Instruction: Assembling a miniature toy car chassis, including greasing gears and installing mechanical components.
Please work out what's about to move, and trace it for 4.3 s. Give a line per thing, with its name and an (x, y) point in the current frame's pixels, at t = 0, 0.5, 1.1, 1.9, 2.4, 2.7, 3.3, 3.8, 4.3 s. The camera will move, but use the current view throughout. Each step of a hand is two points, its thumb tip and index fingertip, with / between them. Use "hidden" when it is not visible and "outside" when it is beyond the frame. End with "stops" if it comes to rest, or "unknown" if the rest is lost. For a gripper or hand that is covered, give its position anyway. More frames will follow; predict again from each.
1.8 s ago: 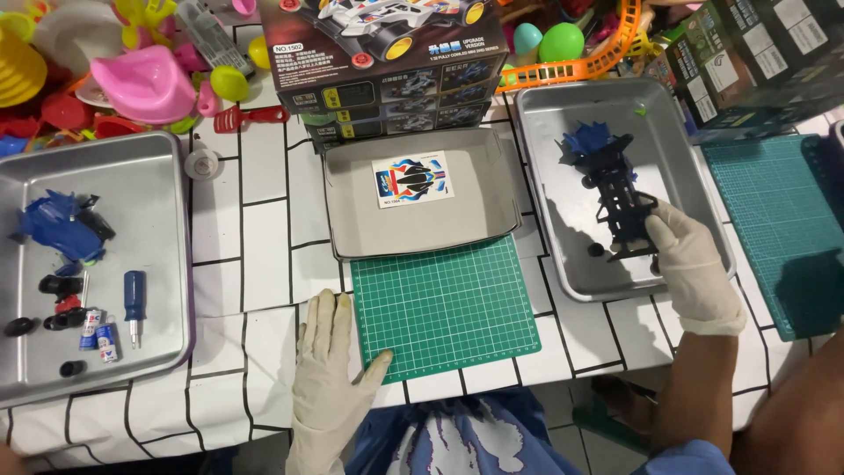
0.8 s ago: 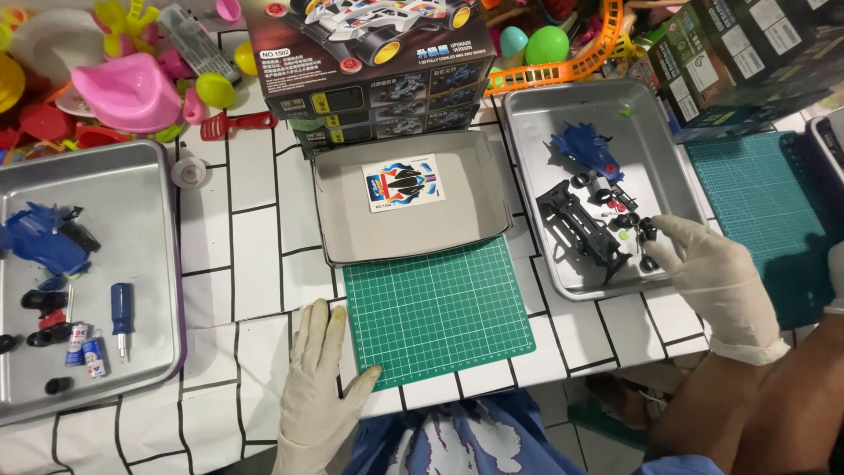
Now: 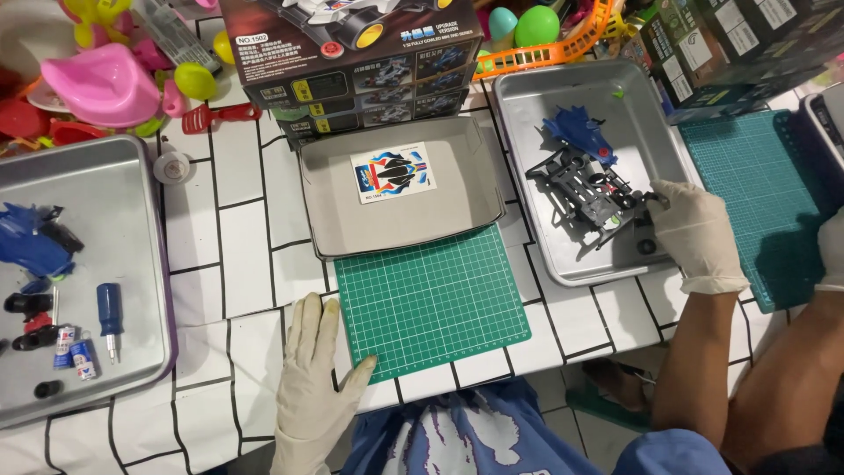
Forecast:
black toy car chassis: (587, 195) (586, 186) (583, 216) stops
blue toy car body shell: (579, 133) (579, 133) (579, 133) (556, 114) (547, 115) (551, 117) (539, 113) (544, 119) (544, 119)
left hand: (372, 356)/(332, 301) (371, 357)/(330, 301) (368, 356)/(330, 301) (371, 358)/(329, 302) (370, 359)/(329, 305) (370, 359)/(329, 305) (371, 359)/(331, 307) (370, 357)/(330, 304) (402, 330)/(379, 304)
right hand: (659, 204)/(654, 182) (611, 236)/(632, 190) (623, 167)/(609, 167) (580, 157)/(586, 136) (580, 158)/(574, 133) (606, 130)/(588, 127) (550, 130)/(555, 120) (576, 122)/(580, 107) (475, 282)/(459, 259)

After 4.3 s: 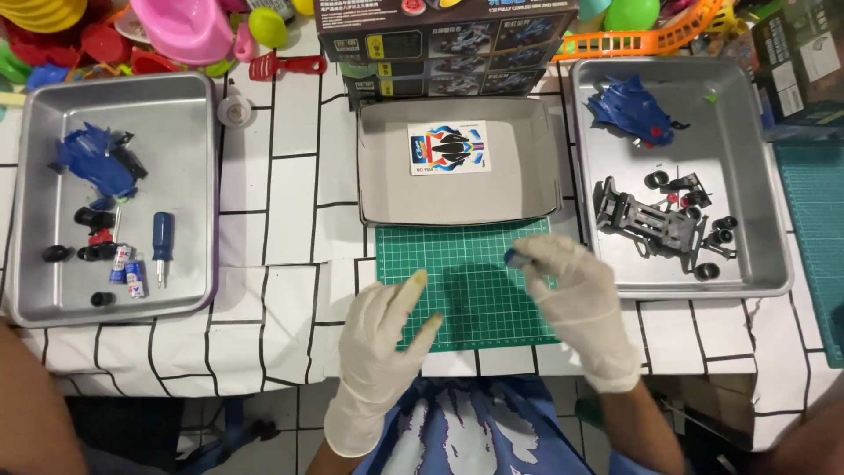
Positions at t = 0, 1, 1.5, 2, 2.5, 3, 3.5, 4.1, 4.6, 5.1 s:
small silver motor with blue cap: (516, 259) (490, 305) (518, 292) (497, 286) (498, 288) (494, 290) (495, 301) (484, 302) (485, 302) (491, 313)
left hand: (438, 306)/(421, 276) (476, 318)/(477, 264) (478, 296)/(481, 288) (476, 309)/(477, 289) (480, 307)/(477, 286) (478, 307)/(475, 292) (489, 321)/(479, 303) (472, 324)/(470, 287) (479, 322)/(470, 291) (486, 333)/(478, 307)
right hand: (521, 272)/(509, 245) (489, 314)/(487, 280) (515, 296)/(521, 268) (489, 291)/(503, 261) (484, 288)/(510, 267) (490, 289)/(504, 266) (505, 298)/(507, 278) (489, 298)/(485, 273) (491, 305)/(488, 275) (494, 313)/(495, 288)

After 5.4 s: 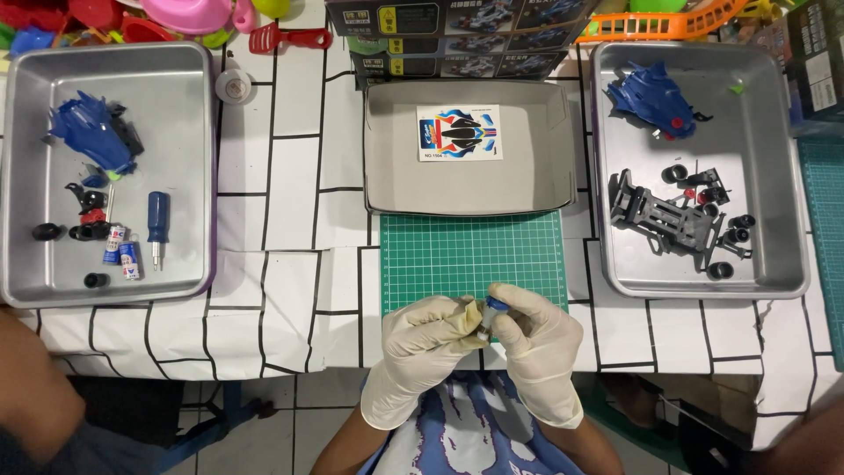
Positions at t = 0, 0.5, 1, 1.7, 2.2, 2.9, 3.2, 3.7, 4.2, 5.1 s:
black toy car chassis: (663, 220) (663, 220) (663, 220) (663, 220) (663, 220) (663, 220) (669, 219) (682, 236) (482, 281) (462, 293)
small silver motor with blue cap: (492, 313) (487, 321) (479, 314) (483, 316) (490, 308) (636, 257) stops
left hand: (489, 336)/(480, 318) (490, 348)/(473, 336) (483, 340)/(464, 323) (480, 336)/(470, 319) (499, 327)/(492, 311) (480, 315)/(472, 272) (480, 317)/(473, 277) (503, 340)/(487, 284) (471, 343)/(432, 270) (473, 359)/(443, 296)
right hand: (497, 318)/(498, 289) (492, 325)/(493, 298) (482, 320)/(477, 292) (482, 324)/(486, 294) (491, 312)/(491, 288) (686, 232)/(692, 197) (692, 252)/(718, 212) (742, 248)/(754, 240) (528, 289)/(533, 271) (680, 126)/(669, 130)

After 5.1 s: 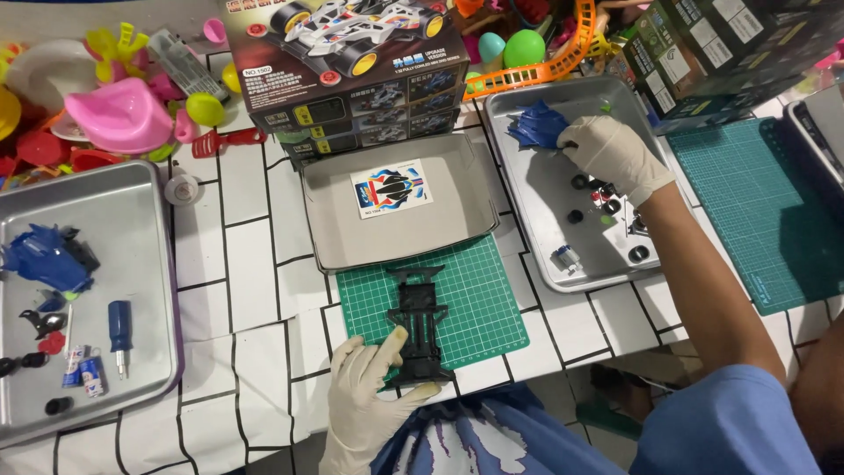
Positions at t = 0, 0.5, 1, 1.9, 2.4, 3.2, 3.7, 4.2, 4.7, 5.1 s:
black toy car chassis: (418, 325) (423, 320) (423, 319) (419, 318) (419, 325) (416, 327) (402, 323) (398, 322) (407, 320) (407, 318)
blue toy car body shell: (539, 127) (548, 127) (548, 127) (634, 135) (592, 158) stops
left hand: (440, 384)/(401, 331) (430, 379)/(406, 337) (423, 372)/(403, 337) (418, 367)/(401, 333) (420, 370)/(401, 335) (418, 367)/(402, 337) (412, 361)/(391, 333) (451, 388)/(389, 313) (455, 381)/(392, 311) (453, 375)/(392, 308)
right hand: (570, 146)/(564, 150) (654, 208)/(646, 193) (620, 159)/(608, 157) (654, 157)/(663, 128) (563, 126)/(554, 112) (569, 125)/(571, 137) (536, 152)/(529, 145) (421, 283)/(413, 286) (436, 293)/(404, 296) (420, 294)/(420, 292)

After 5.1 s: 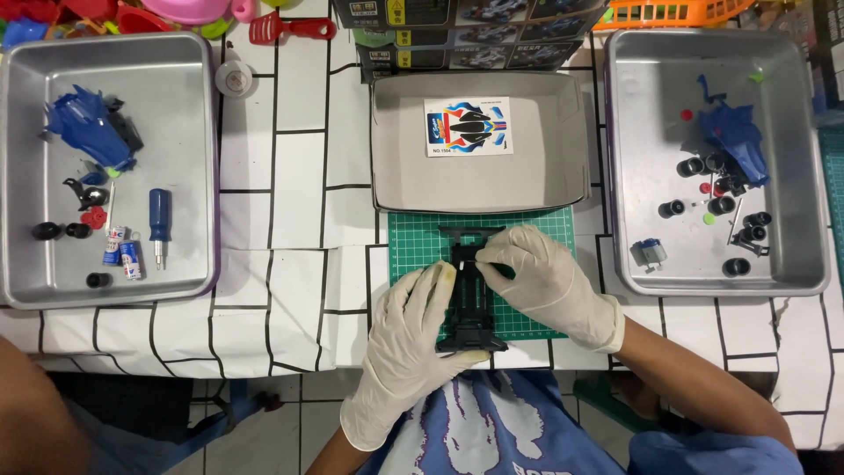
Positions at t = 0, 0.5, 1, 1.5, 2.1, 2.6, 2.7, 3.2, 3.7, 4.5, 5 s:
right hand: (480, 259)/(482, 257) (482, 272)/(480, 281) (477, 264)/(476, 275) (475, 261)/(466, 253) (470, 274)/(471, 258) (589, 193)/(591, 164) (689, 121)/(670, 109) (714, 134)/(717, 112) (667, 128)/(665, 130) (667, 134)/(652, 123) (627, 148)/(620, 169)

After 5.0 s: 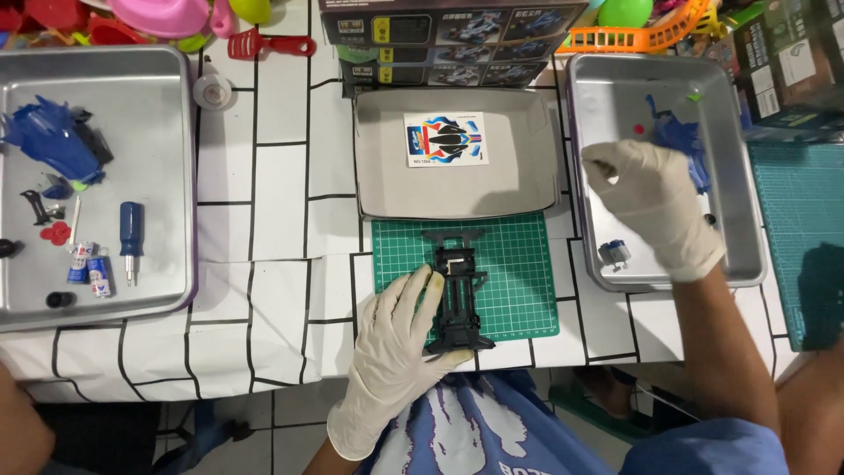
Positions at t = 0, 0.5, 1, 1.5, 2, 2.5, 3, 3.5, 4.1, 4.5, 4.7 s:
small metal contact strip: (611, 175) (451, 267) stops
right hand: (595, 155)/(589, 175) (464, 264)/(457, 262) (475, 274)/(471, 270) (473, 276)/(485, 266) (473, 283)/(488, 268) (466, 284)/(468, 269) (468, 276)/(479, 266) (466, 278)/(462, 266) (460, 284)/(468, 271) (464, 290)/(466, 265) (468, 288)/(464, 268)

